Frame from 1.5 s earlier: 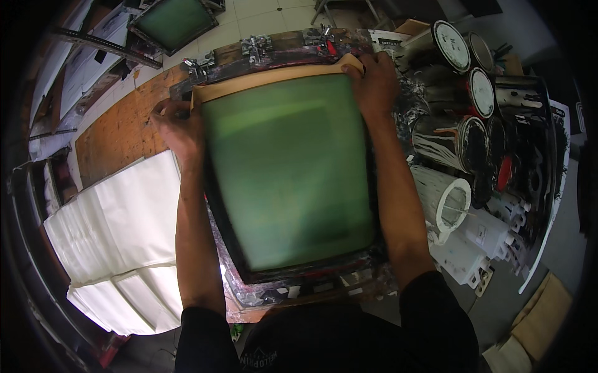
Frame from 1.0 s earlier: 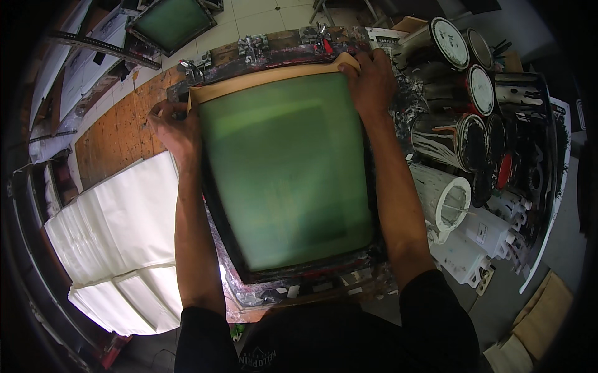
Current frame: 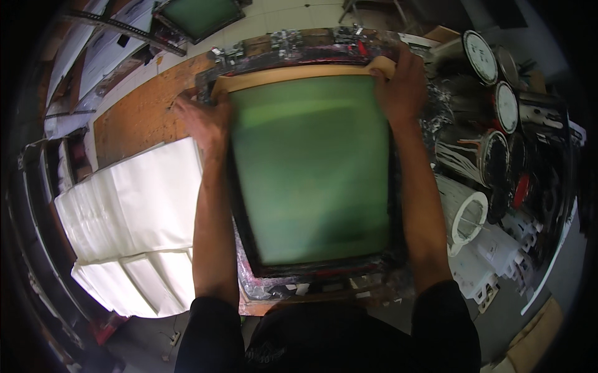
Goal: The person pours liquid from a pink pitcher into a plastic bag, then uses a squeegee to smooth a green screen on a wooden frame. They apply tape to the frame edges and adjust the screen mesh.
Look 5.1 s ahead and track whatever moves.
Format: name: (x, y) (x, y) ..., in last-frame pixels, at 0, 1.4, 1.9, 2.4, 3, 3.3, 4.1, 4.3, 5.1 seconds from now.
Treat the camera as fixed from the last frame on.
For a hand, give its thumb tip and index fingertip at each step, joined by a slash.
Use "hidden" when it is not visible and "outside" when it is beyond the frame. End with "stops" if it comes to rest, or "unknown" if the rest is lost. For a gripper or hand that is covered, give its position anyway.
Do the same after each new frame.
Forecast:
brown tape strip: (301, 71) (304, 71) (282, 76) (305, 71) (315, 69) (313, 68) (285, 74) stops
left hand: (222, 92)/(192, 93) (340, 99)/(327, 69) (263, 97)/(230, 83) (312, 99)/(298, 73) (375, 111)/(376, 74) (380, 114)/(383, 75) (261, 98)/(232, 79) (260, 95)/(227, 82) (223, 84)/(216, 66)
right hand: (373, 69)/(400, 44) (368, 72)/(406, 40) (372, 70)/(409, 41) (370, 71)/(408, 42) (388, 73)/(415, 49) (410, 73)/(428, 56) (407, 71)/(421, 51) (405, 67)/(419, 47) (239, 68)/(200, 51)

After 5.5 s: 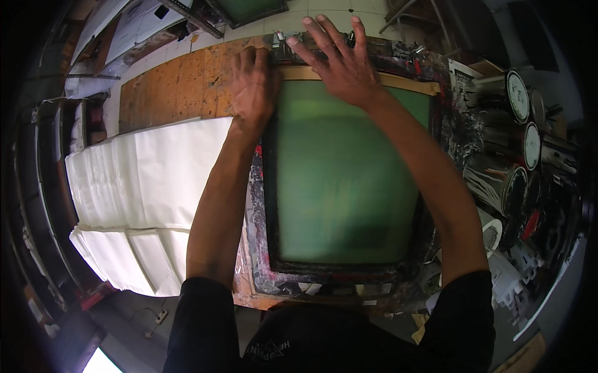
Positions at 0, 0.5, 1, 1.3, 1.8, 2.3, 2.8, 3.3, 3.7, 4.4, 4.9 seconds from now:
left hand: (273, 67)/(271, 53) (266, 69)/(265, 56) (273, 67)/(267, 56) (273, 69)/(266, 57) (272, 71)/(268, 54) (269, 67)/(269, 54) (267, 69)/(264, 53) (266, 69)/(257, 53) (277, 70)/(253, 50) (266, 70)/(255, 50) (270, 69)/(261, 55)
right hand: (315, 59)/(291, 39) (363, 69)/(381, 21) (409, 75)/(412, 29) (429, 82)/(429, 36) (355, 78)/(369, 20) (339, 67)/(361, 9) (333, 73)/(345, 18) (429, 84)/(442, 75) (419, 87)/(441, 68) (432, 86)/(450, 73) (435, 85)/(450, 74)

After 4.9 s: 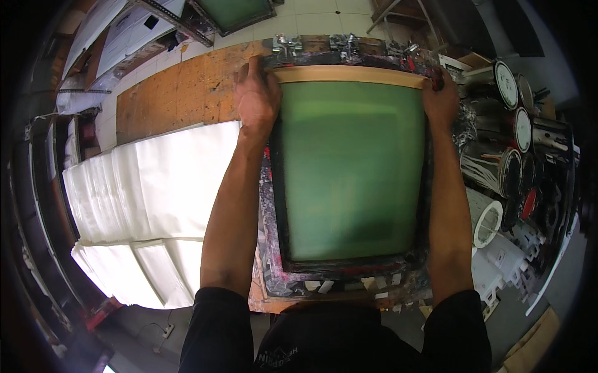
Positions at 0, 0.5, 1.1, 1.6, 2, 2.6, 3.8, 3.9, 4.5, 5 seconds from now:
left hand: (270, 73)/(260, 60) (263, 71)/(259, 61) (269, 71)/(258, 58) (274, 73)/(269, 57) (268, 73)/(257, 52) (264, 80)/(251, 57) (258, 77)/(243, 63) (260, 78)/(243, 63) (270, 72)/(260, 56) (267, 74)/(255, 55)
right hand: (427, 79)/(440, 68) (427, 76)/(437, 68) (427, 77)/(433, 61) (293, 71)/(296, 19) (387, 68)/(428, 33) (424, 82)/(438, 72) (424, 78)/(438, 71) (422, 79)/(438, 71) (287, 71)/(289, 17) (347, 70)/(366, 25)

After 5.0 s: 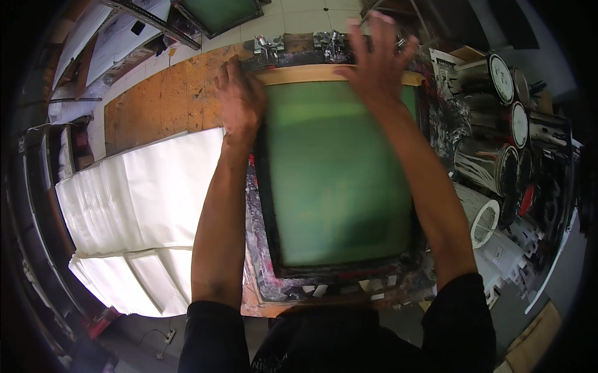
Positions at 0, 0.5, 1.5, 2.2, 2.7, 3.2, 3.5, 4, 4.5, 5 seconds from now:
roll of clear tape: hidden hidden hidden hidden (445, 286) (445, 286) (445, 286) (416, 297) (381, 297) (337, 277)
left hand: (251, 76)/(238, 57) (258, 80)/(225, 60) (268, 84)/(224, 61) (247, 77)/(221, 54) (250, 275)/(254, 257) outside outside (416, 333)/(426, 306) (370, 323)/(368, 318) (303, 230)/(293, 222)
right hand: (334, 69)/(352, 21) (275, 103)/(301, 68) (295, 102)/(310, 81) (384, 87)/(396, 84) (380, 311)/(387, 301) (343, 313)/(345, 308) (427, 286)/(440, 285) (414, 332)/(425, 324) (389, 336)/(390, 320) (324, 310)/(334, 292)

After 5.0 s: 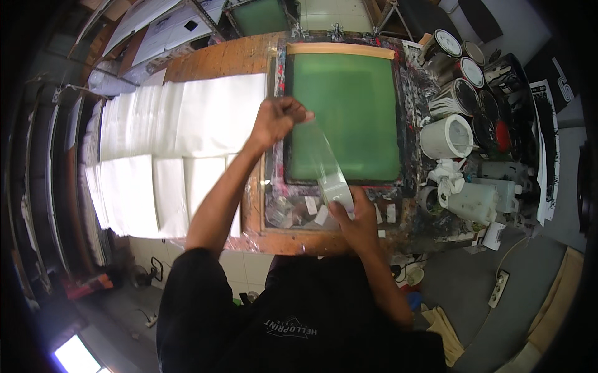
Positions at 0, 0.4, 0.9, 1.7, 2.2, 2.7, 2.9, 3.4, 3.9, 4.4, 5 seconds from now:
roll of clear tape: (338, 197) (304, 200) (293, 212) (316, 226) (372, 317) (346, 315) (342, 314) (323, 319) (325, 319) (328, 316) (328, 326)
red utility knife: hidden hidden hidden hidden hidden hidden (394, 258) (394, 258) (398, 264) (348, 325) (339, 326)
clear tape strip: (323, 154) (296, 109) (286, 114) (287, 125) (331, 260) (321, 249) (333, 261) (315, 273) (317, 268) (330, 267) (337, 279)
left hand: (312, 119)/(305, 119) (301, 43)/(293, 44) (292, 33)/(290, 36) (261, 24)/(257, 23) (301, 204)/(297, 201) (320, 214)/(294, 198) (328, 274)/(307, 260) (324, 314)/(319, 308) (321, 313)/(319, 307) (323, 308)/(321, 306) (327, 312)/(325, 312)
right hand: (325, 208)/(335, 193) (306, 210)/(306, 210) (302, 205)/(296, 211) (319, 216)/(321, 231) (371, 310)/(373, 316) (348, 315)/(348, 318) (341, 315)/(343, 316) (378, 270)/(373, 272) (399, 258)/(396, 257) (358, 324)/(353, 315) (350, 320)/(354, 317)

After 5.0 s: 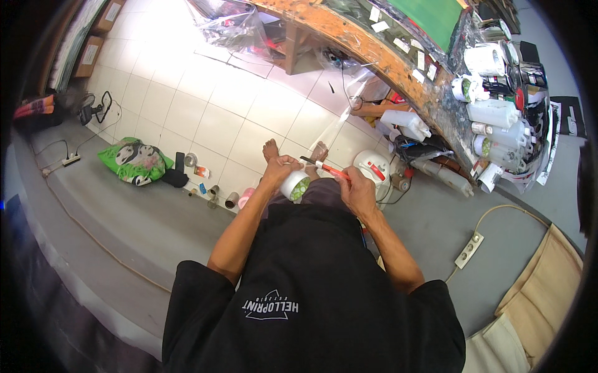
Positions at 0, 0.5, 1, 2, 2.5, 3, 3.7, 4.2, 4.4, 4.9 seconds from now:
roll of clear tape: (296, 186) (299, 188) (300, 175) (456, 116) stops
red utility knife: (331, 170) (326, 174) (450, 154) (467, 137) stops
clear tape strip: (338, 121) (332, 121) hidden hidden hidden (305, 128) (353, 130) (394, 103) (406, 104) (478, 85)
left hand: (302, 166)/(299, 167) (307, 173)/(298, 171) (299, 169)/(295, 162) (374, 151)/(377, 135) (280, 100)/(286, 77) (309, 102)/(307, 88) (362, 70)/(356, 95) (382, 56)/(386, 70) (384, 66)/(388, 74) (383, 37)/(396, 52)
right hand: (339, 177)/(345, 175) (334, 184)/(338, 181) (446, 158)/(450, 158) (441, 129)/(451, 122) (327, 98)/(336, 93) (301, 152)/(301, 150) (344, 180)/(342, 182) (411, 121)/(416, 123) (437, 109)/(441, 109) (545, 117)/(548, 125)

